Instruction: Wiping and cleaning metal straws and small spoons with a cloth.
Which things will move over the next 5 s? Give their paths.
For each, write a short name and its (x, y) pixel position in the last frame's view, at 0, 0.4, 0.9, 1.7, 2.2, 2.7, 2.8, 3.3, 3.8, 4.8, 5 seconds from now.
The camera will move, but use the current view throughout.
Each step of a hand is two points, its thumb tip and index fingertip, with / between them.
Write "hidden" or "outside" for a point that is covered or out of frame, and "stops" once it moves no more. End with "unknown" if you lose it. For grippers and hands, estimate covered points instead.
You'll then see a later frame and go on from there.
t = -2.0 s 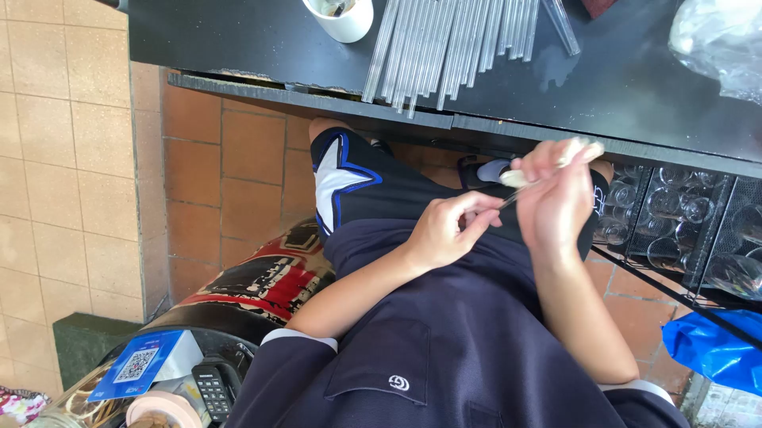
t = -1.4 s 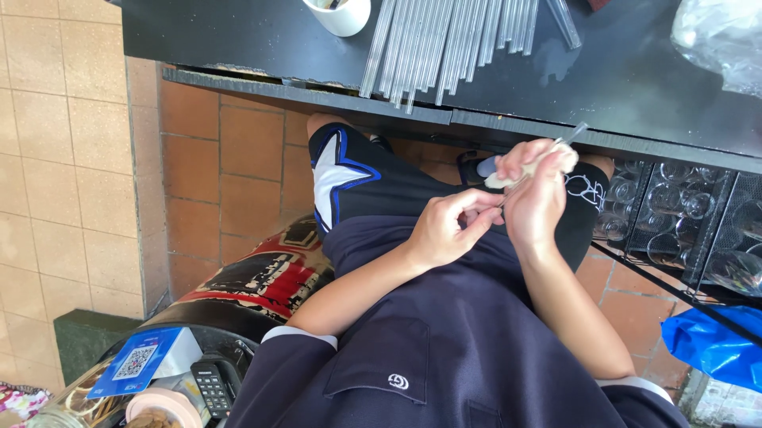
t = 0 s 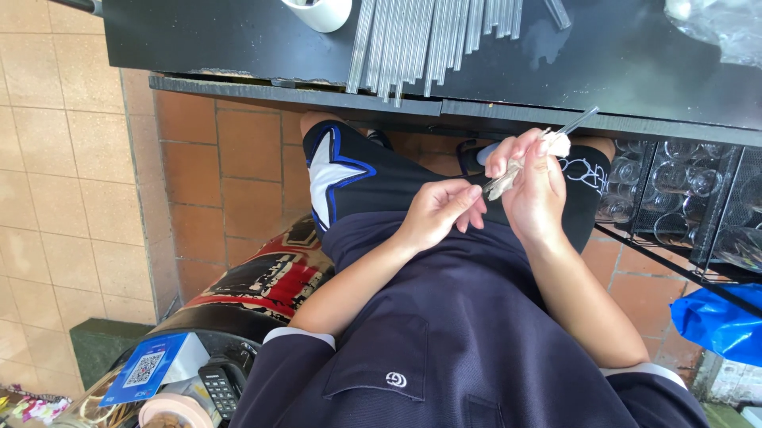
small cream cloth: (533, 156) (560, 143) (508, 155) (529, 148) (511, 157) (539, 144) (530, 146) (477, 166) (448, 191) (456, 196) (457, 193)
clear straw: (539, 151) (527, 163) (522, 144) (525, 154) (527, 147) (524, 154) (519, 156) (495, 134) (441, 161) (337, 51) (342, 47)
left hand: (476, 190)/(484, 212) (482, 199)/(477, 201) (479, 191)/(475, 190) (469, 185)/(471, 204) (474, 186)/(481, 199) (470, 187)/(469, 204) (467, 183)/(467, 202) (469, 192)/(468, 199) (436, 163)/(446, 153) (331, 85)/(324, 83) (342, 78)/(327, 72)
right hand: (545, 141)/(517, 157) (598, 118)/(561, 133) (528, 143)/(494, 151) (558, 134)/(521, 118) (538, 140)/(500, 140) (569, 125)/(535, 115) (561, 128)/(526, 117) (483, 162)/(450, 159) (441, 198)/(435, 203) (456, 199)/(447, 211) (458, 197)/(447, 210)

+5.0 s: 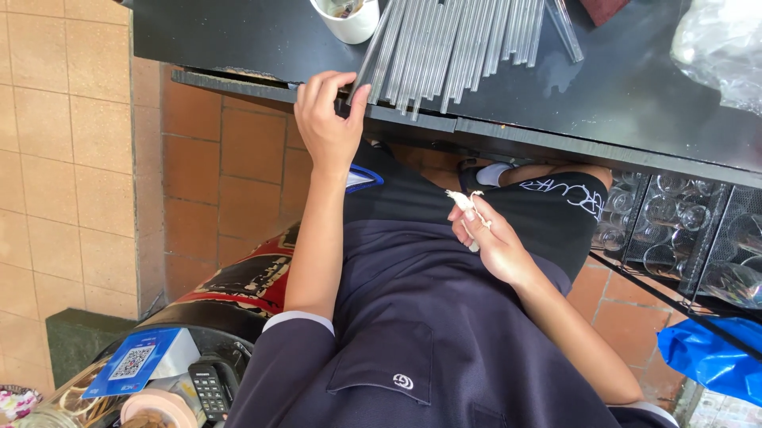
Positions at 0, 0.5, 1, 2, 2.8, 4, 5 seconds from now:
small cream cloth: (466, 207) (492, 207) (480, 201) (520, 168) (561, 153) (665, 151) (545, 166)
wide clear straw: hidden hidden outside (535, 157) (541, 170) (549, 188) (545, 162)
left hand: (364, 85)/(350, 78) (403, 2)/outside (376, 3)/outside (475, 198)/(473, 196) (486, 204)/(495, 205) (494, 221)/(499, 199) (481, 203)/(486, 207)
right hand: (466, 211)/(454, 222) (503, 192)/(473, 200) (496, 195)/(474, 190) (475, 192)/(505, 140) (548, 155)/(534, 149) (669, 152)/(659, 112) (545, 167)/(510, 177)

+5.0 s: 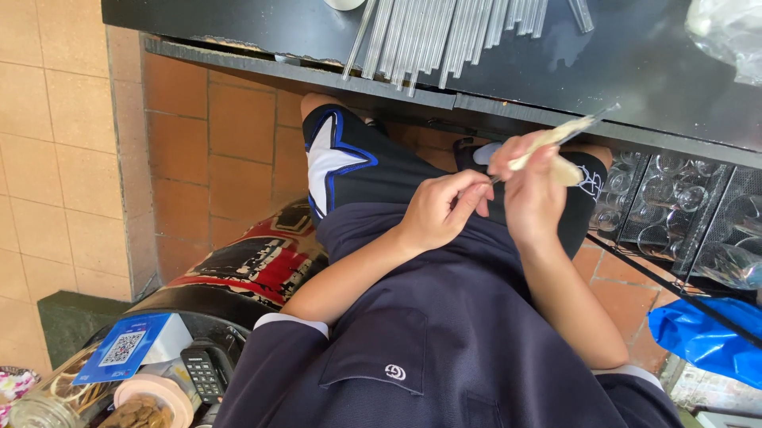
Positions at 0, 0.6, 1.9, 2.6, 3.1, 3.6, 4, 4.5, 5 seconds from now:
small cream cloth: (554, 147) (556, 137) (538, 135) (559, 126) (623, 108) (629, 126) (633, 139) (641, 123) (570, 129)
wide clear straw: (554, 143) (537, 145) (539, 131) (539, 139) (551, 147) (551, 154) (557, 161) (549, 144) (530, 126)
left hand: (484, 187)/(489, 191) (489, 197)/(486, 207) (480, 182)/(487, 188) (489, 191)/(492, 193) (488, 191)/(492, 193) (486, 187)/(491, 190) (489, 190)/(494, 206) (486, 189)/(496, 202) (490, 189)/(493, 197)
right hand: (554, 148)/(516, 158) (557, 136)/(520, 142) (535, 145)/(534, 133) (560, 134)/(556, 126) (615, 120)/(614, 115) (625, 136)/(623, 135) (613, 150)/(617, 166) (634, 136)/(648, 124) (558, 138)/(562, 149)

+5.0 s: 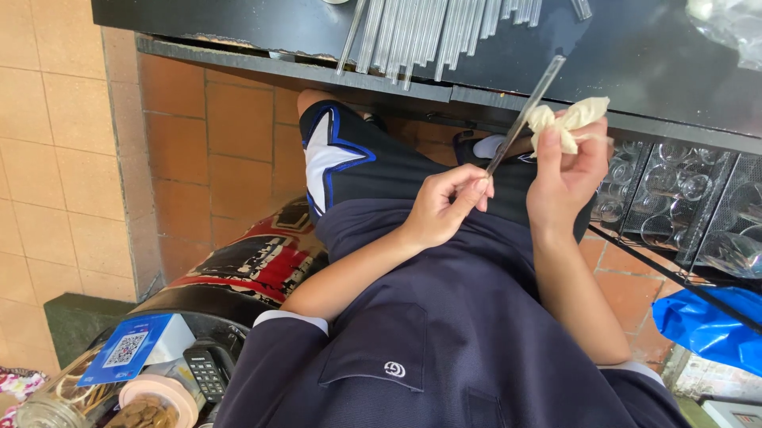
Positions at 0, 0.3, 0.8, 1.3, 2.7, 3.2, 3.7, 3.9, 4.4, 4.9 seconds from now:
small cream cloth: (564, 121) (548, 138) (540, 150) (540, 146) (622, 125) (562, 159) (542, 168) (534, 173) (500, 155) (503, 104)
wide clear straw: (523, 119) (528, 120) (531, 126) (544, 135) (511, 129) (400, 16) (422, 5) (422, 5) (422, 5) (506, 15)
left hand: (485, 185)/(489, 192) (486, 185)/(488, 195) (488, 186)/(488, 197) (496, 195)/(496, 191) (457, 174)/(453, 174) (389, 57)/(376, 78) (408, 47)/(384, 66) outside outside (358, 14)/(336, 9)
right hand: (552, 131)/(557, 142) (533, 139)/(543, 121) (560, 141)/(535, 126) (524, 140)/(523, 120) (636, 113)/(611, 84) (575, 144)/(540, 136) (569, 148)/(516, 145) (564, 151)/(509, 149) (512, 140)/(498, 106) (504, 96)/(512, 66)

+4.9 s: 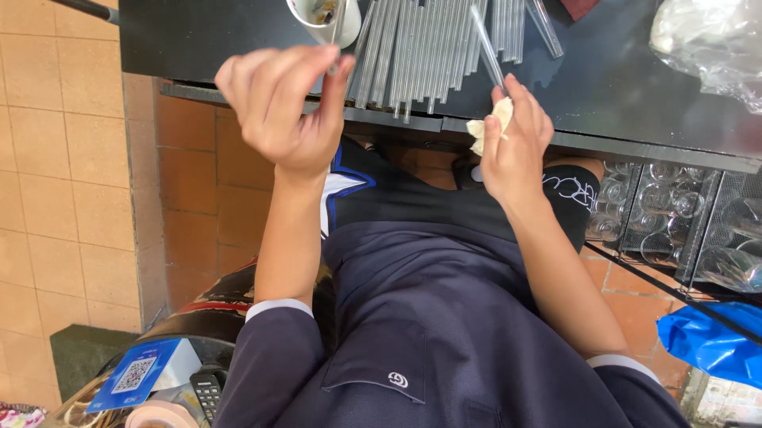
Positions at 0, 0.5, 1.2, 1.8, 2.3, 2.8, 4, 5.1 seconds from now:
small cream cloth: (491, 126) (539, 118) (546, 145) (498, 146) (515, 163) (499, 176) (487, 177) (572, 153)
wide clear straw: (487, 48) (539, 44) (552, 63) stops
clear straw: (338, 30) (365, 115) (465, 136) (512, 150) (523, 144) (528, 153) (520, 143) (532, 178)
left hand: (351, 52)/(332, 49) (365, 134)/(345, 134) (399, 157)/(395, 159) (449, 185)/(453, 181) (464, 189)/(475, 181) (468, 195)/(474, 186) (475, 198)/(475, 192) (494, 211)/(487, 219)
right hand: (491, 119)/(498, 91) (540, 108)/(552, 81) (574, 132)/(524, 126) (524, 162)/(519, 167) (595, 175)/(553, 187) (521, 161)/(512, 135) (493, 164)/(485, 162) (594, 125)/(579, 106)

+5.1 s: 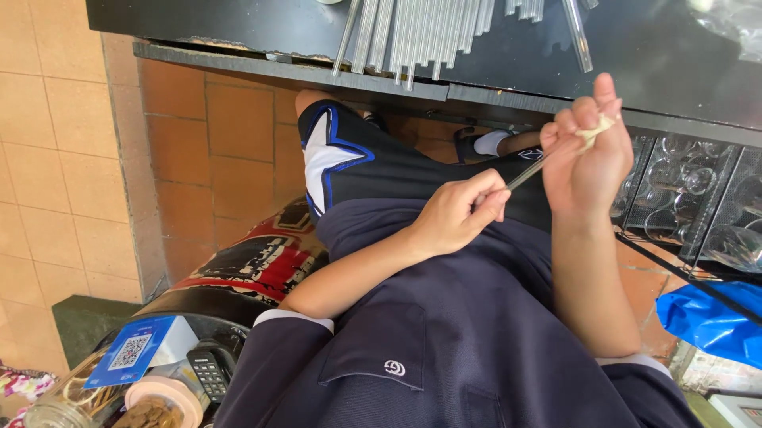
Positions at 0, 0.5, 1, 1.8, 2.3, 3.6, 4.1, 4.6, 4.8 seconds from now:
small cream cloth: (592, 131) (563, 147) (570, 132) (502, 158) (531, 153) (517, 167) (606, 140) (579, 166) (560, 168)
clear straw: (548, 159) (525, 155) (538, 153) (563, 144) (558, 135) (551, 135) (538, 161) (494, 54) (494, 42)
left hand: (506, 195)/(496, 204) (472, 165)/(470, 182) (492, 179)/(482, 191) (491, 177)/(493, 176) (489, 174)/(496, 180) (494, 181)/(496, 175) (488, 185)/(478, 188) (471, 115)/(481, 133) (483, 100)/(496, 115)
right hand: (619, 100)/(603, 79) (591, 129)/(573, 100) (598, 119)/(570, 87) (543, 146)/(499, 121) (508, 149)/(522, 128) (566, 134)/(518, 132) (654, 119)/(615, 125) (615, 147)/(597, 143) (585, 149)/(569, 143)

